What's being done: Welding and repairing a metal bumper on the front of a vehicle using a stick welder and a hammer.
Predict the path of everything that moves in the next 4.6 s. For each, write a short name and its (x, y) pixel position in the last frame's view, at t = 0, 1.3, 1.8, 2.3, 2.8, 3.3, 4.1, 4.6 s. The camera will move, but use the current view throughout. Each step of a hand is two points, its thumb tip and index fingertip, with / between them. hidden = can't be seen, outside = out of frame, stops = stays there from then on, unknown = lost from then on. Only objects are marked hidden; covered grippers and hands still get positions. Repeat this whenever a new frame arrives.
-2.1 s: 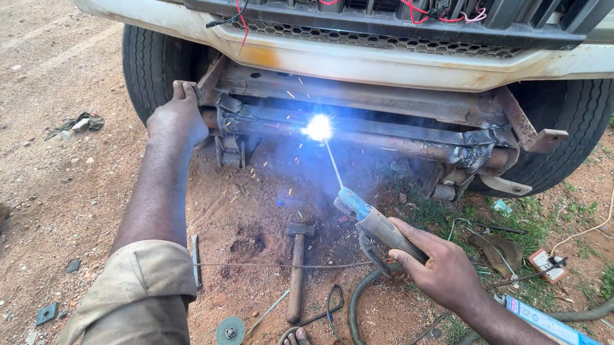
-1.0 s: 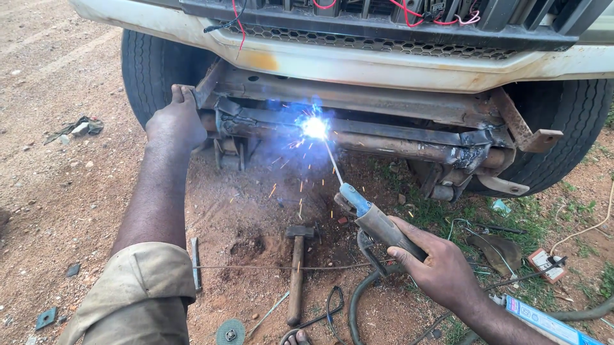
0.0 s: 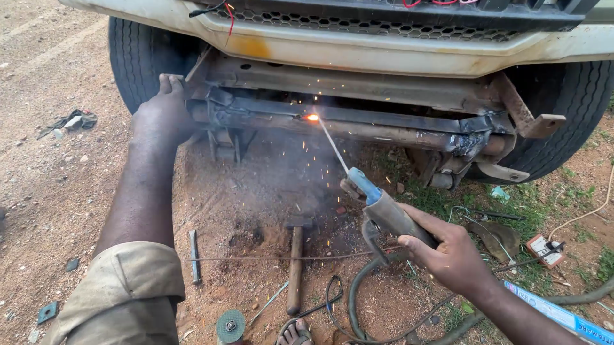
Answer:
blue-tipped electrode holder with welding rod: (386, 209) (415, 297) (402, 318) (395, 324) (421, 298) (496, 327) outside hidden
short thin metal rod: hidden hidden (312, 219) (330, 221) (385, 141) (397, 146) (388, 144) (382, 138)
left hand: (188, 128)/(169, 77) (294, 252)/(291, 252) (315, 234)/(312, 235) (319, 234)/(322, 233) (388, 166)/(391, 165) (411, 165)/(409, 162) (413, 152)/(410, 151) (406, 144)/(405, 144)
right hand: (398, 240)/(398, 203) (423, 322)/(430, 304) outside/(415, 329) (405, 342)/(408, 327) (428, 326)/(434, 309) outside/(513, 343) outside/(595, 341) unknown

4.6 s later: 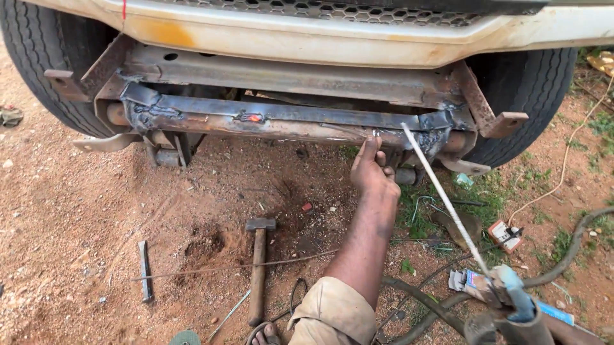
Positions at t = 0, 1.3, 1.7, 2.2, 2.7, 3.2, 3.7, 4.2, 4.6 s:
blue-tipped electrode holder with welding rod: hidden (423, 244) (424, 245) (424, 246) (429, 245) (437, 247) (436, 244) (436, 246) (423, 248)

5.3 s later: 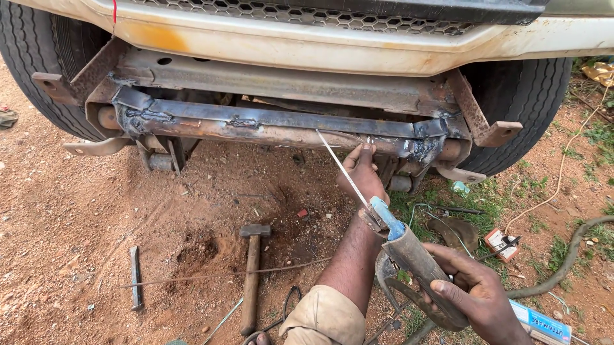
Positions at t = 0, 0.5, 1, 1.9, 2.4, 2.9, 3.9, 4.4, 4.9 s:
blue-tipped electrode holder with welding rod: (407, 249) (406, 248) (406, 248) (407, 247) (455, 257) (469, 257) (461, 254) (454, 252) (442, 252)
short thin metal rod: (343, 134) (343, 134) (342, 133) (345, 135) (344, 134) (343, 134) (348, 130) (349, 132) (361, 138)
left hand: (367, 147)/(366, 145) (367, 146)/(365, 144) (367, 146)/(366, 144) (366, 146)/(363, 144) (370, 163)/(368, 164) (356, 141)/(321, 163) (361, 134)/(322, 149) (361, 135)/(317, 150) (359, 172)/(332, 175)
right hand: (436, 282)/(426, 247) (434, 281)/(423, 245) (434, 282)/(423, 246) (433, 281)/(423, 245) (477, 291)/(466, 251) (487, 293)/(475, 250) (483, 294)/(469, 249) (474, 287)/(463, 247) (467, 288)/(451, 246)

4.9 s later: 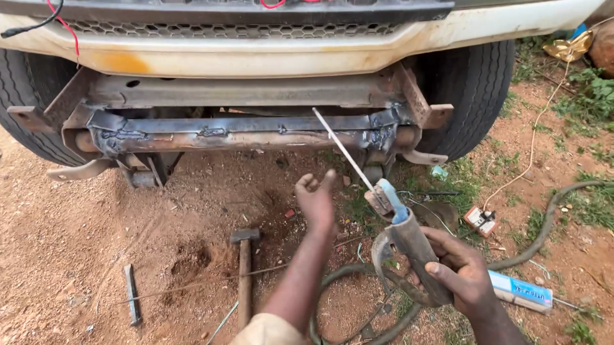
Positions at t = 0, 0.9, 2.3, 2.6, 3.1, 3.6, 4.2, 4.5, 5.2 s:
blue-tipped electrode holder with welding rod: (409, 235) (387, 229) (385, 225) (385, 225) (385, 224) (391, 219) (387, 222) stops
left hand: (330, 169)/(307, 175) (178, 266)/(173, 252) (171, 280)/(168, 268) (171, 281)/(168, 271) (171, 283)/(169, 271) stops
right hand: (432, 265)/(418, 229) (411, 256)/(398, 223) (407, 254)/(398, 221) (408, 254)/(399, 221) (408, 254)/(398, 221) (415, 253)/(403, 219) (411, 253)/(400, 219) stops

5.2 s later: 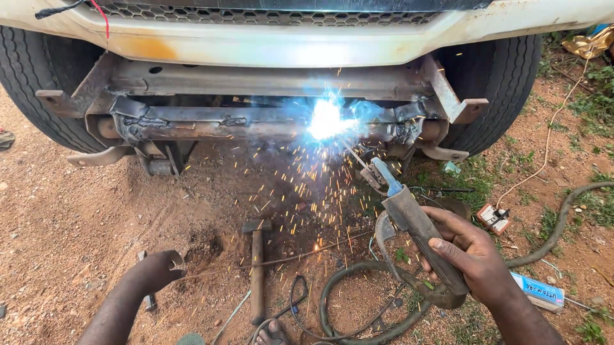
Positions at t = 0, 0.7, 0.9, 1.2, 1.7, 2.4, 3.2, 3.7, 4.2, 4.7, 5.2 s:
blue-tipped electrode holder with welding rod: (407, 211) (406, 209) (404, 209) (404, 209) (404, 208) (455, 239) hidden hidden (403, 332) (396, 340) (397, 335)
left hand: (184, 275)/(179, 262) (181, 277)/(176, 264) (180, 277)/(176, 266) (178, 279)/(174, 267) (178, 281)/(174, 268) (176, 282)/(172, 270) (176, 294)/(171, 282) (222, 283)/(221, 268) (240, 307)/(239, 289) (265, 342)/(257, 335) (277, 339)/outside
right hand: (432, 242)/(420, 210) (430, 241)/(417, 210) (428, 239)/(416, 208) (429, 239)/(418, 207) (428, 238)/(416, 206) (481, 267)/(460, 228) unknown

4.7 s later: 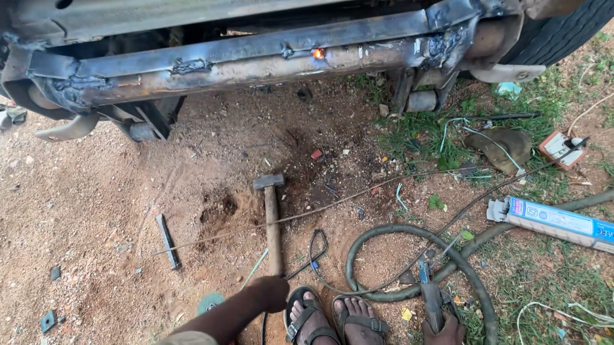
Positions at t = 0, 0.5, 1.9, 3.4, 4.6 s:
wooden-handled hammer: (272, 217) (272, 217) (282, 200) (405, 244) (459, 246)
steel chisel: (167, 241) (167, 241) (167, 241) (174, 238) (323, 250)
left hand: (286, 307)/(278, 299) (300, 301)/(302, 307) (304, 232)/(298, 237) (206, 259)/(196, 259) (373, 231)/(376, 226)
right hand: (422, 324)/(447, 313) (426, 322)/(448, 311) (420, 300)/(433, 293) (421, 242)/(394, 247) (473, 319)/(480, 282)

